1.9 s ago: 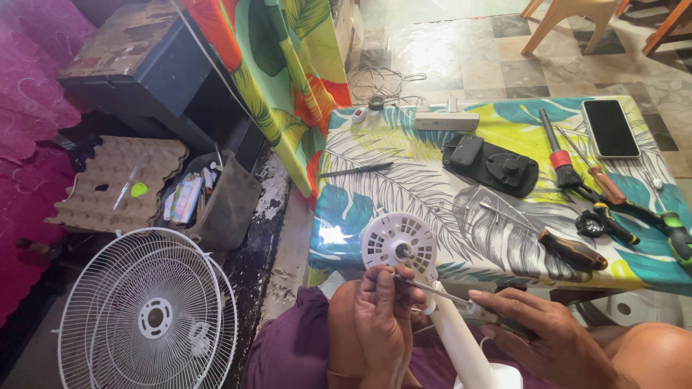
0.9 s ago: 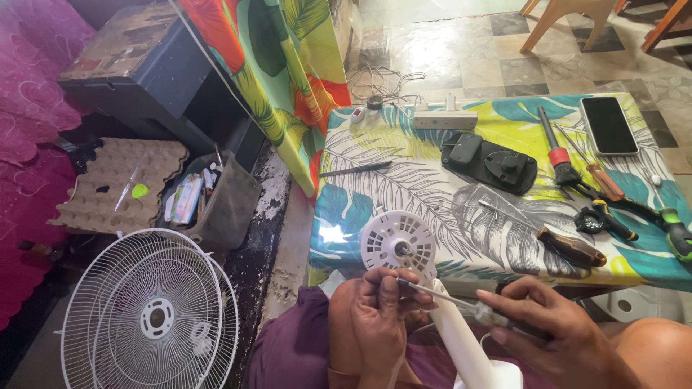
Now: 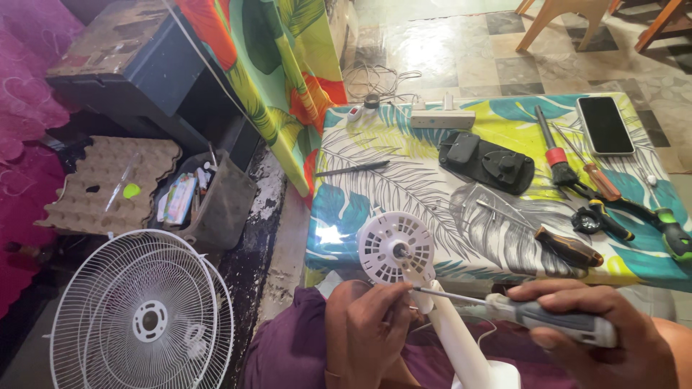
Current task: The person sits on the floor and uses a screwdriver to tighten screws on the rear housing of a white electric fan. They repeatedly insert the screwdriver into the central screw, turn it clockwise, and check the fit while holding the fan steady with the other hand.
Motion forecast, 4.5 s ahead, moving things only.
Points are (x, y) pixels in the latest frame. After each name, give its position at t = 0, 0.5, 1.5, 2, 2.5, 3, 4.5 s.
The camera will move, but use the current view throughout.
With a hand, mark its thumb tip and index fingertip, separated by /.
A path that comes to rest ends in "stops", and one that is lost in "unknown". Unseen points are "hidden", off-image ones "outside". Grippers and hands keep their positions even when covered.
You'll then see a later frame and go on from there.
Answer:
grey-handled screwdriver: (514, 310) (465, 276) (459, 273) (454, 273) (452, 276) (445, 282) (441, 273)
small metal screw: (412, 287) (406, 263) (401, 258) hidden hidden hidden hidden
left hand: (407, 299)/(408, 284) (394, 291)/(402, 265) (406, 279)/(395, 262) (406, 280)/(396, 262) (407, 280)/(396, 261) (421, 300)/(349, 239) (432, 293)/(373, 233)
right hand: (535, 331)/(546, 300) (466, 300)/(468, 268) (462, 297)/(463, 269) (454, 297)/(453, 269) (440, 296)/(439, 265) (427, 306)/(433, 272) (441, 297)/(431, 260)

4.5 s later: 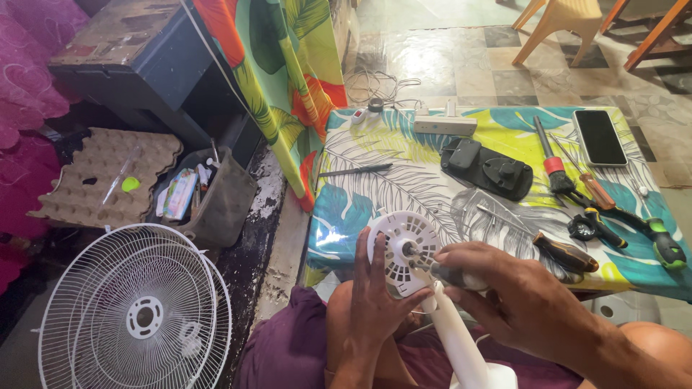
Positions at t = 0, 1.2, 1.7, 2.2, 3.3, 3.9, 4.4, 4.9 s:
grey-handled screwdriver: (449, 273) (475, 284) (447, 274) (455, 278) (456, 281) (454, 275) (456, 278) (439, 275)
right hand: (448, 297)/(439, 261) (461, 323)/(441, 276) (466, 317)/(449, 263) (468, 312)/(452, 252) (470, 315)/(462, 247) (467, 303)/(449, 249) (461, 306)/(453, 241) (441, 305)/(433, 266)

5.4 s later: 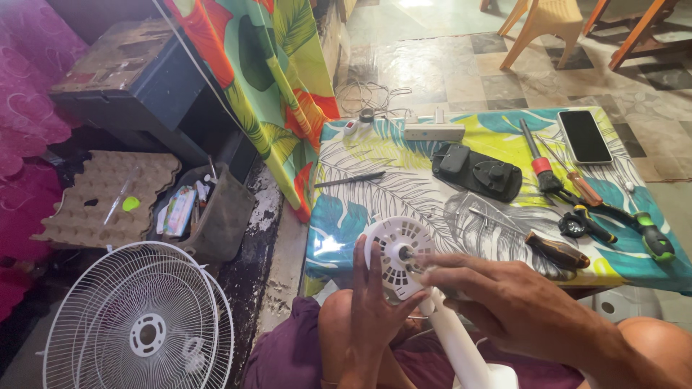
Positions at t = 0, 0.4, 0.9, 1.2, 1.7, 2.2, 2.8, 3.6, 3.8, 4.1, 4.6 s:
grey-handled screwdriver: (438, 279) (454, 285) (425, 269) (420, 264) (521, 283) (481, 241) (456, 215) (500, 343) (534, 336) (526, 329) (516, 330)
left hand: (429, 299)/(370, 243) (429, 299)/(371, 243) (429, 298)/(375, 243) (427, 295)/(374, 241) (424, 297)/(370, 243) (416, 304)/(358, 253) (422, 318)/(415, 306) (428, 306)/(438, 307) (404, 297)/(419, 298) (400, 296)/(416, 294) (397, 296)/(413, 291)
right hand: (453, 312)/(431, 283) (438, 312)/(444, 285) (473, 286)/(470, 306) (458, 279)/(444, 300) (549, 294)/(498, 291) (445, 214)/(440, 208) (445, 211)/(447, 210) (482, 357)/(469, 327) (560, 383)/(586, 363) (556, 359)/(582, 348) (552, 360)/(571, 350)

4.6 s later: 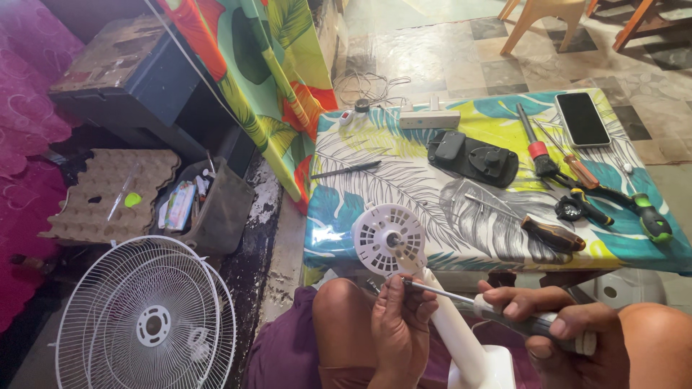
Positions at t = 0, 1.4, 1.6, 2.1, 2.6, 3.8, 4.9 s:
grey-handled screwdriver: (503, 311) (504, 294) (494, 284) (423, 258) (418, 257) (406, 261) hidden
white fan body with motor housing: (410, 264) (410, 264) (410, 264) (406, 266) (407, 267) (398, 259) (390, 246)
left hand: (391, 283)/(407, 279) (396, 287)/(405, 280) (383, 292)/(393, 272) (368, 271)/(381, 238) (382, 273)/(377, 237) (385, 273)/(369, 237) (387, 273)/(374, 242)
right hand: (538, 339)/(556, 329) (567, 302)/(548, 273) (538, 305)/(535, 269) (421, 285)/(424, 244) (417, 279)/(421, 244) (401, 281)/(400, 247) (393, 283)/(382, 246)

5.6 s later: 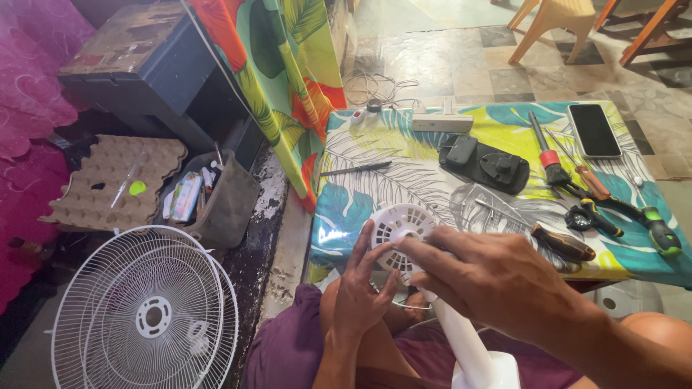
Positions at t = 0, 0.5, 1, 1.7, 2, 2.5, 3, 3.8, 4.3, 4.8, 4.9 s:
white fan body with motor housing: (402, 249) (404, 235) (400, 246) (403, 231) (405, 252) (404, 246) (405, 240) stops
right hand: (422, 289)/(403, 240) (413, 298)/(383, 250) (417, 295)/(394, 224) (414, 290)/(388, 230) (418, 291)/(387, 229) (411, 283)/(387, 229) (416, 288)/(385, 249) (410, 287)/(392, 257) (409, 293)/(385, 266) (414, 288)/(398, 266) (416, 289)/(396, 255)

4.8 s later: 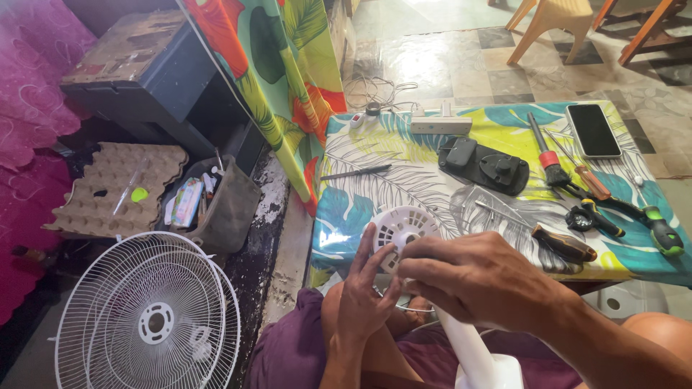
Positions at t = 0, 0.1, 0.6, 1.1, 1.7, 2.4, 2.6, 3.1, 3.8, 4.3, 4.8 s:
grey-handled screwdriver: hidden hidden hidden hidden hidden (566, 211) (564, 212) (552, 218) (509, 220) (514, 220) (521, 222)
white fan body with motor housing: (403, 240) (402, 240) (399, 238) (403, 237) (402, 237) (428, 262) stops
left hand: (399, 277)/(392, 246) (400, 276)/(392, 244) (401, 272)/(368, 226) (398, 258)/(399, 231) (397, 263)/(397, 231) (496, 278)/(494, 266) (498, 265)/(491, 253) (479, 284)/(481, 267) (408, 202)/(415, 189) (396, 179)/(398, 178) (335, 179)/(335, 174)
right hand: (412, 291)/(396, 269) (414, 292)/(393, 258) (427, 288)/(391, 260) (428, 297)/(408, 279) (410, 305)/(394, 272) (600, 209)/(607, 202) (600, 211)/(608, 206) (577, 217)/(587, 209) (534, 218)/(538, 210) (538, 218)/(543, 210) (554, 219)/(557, 212)

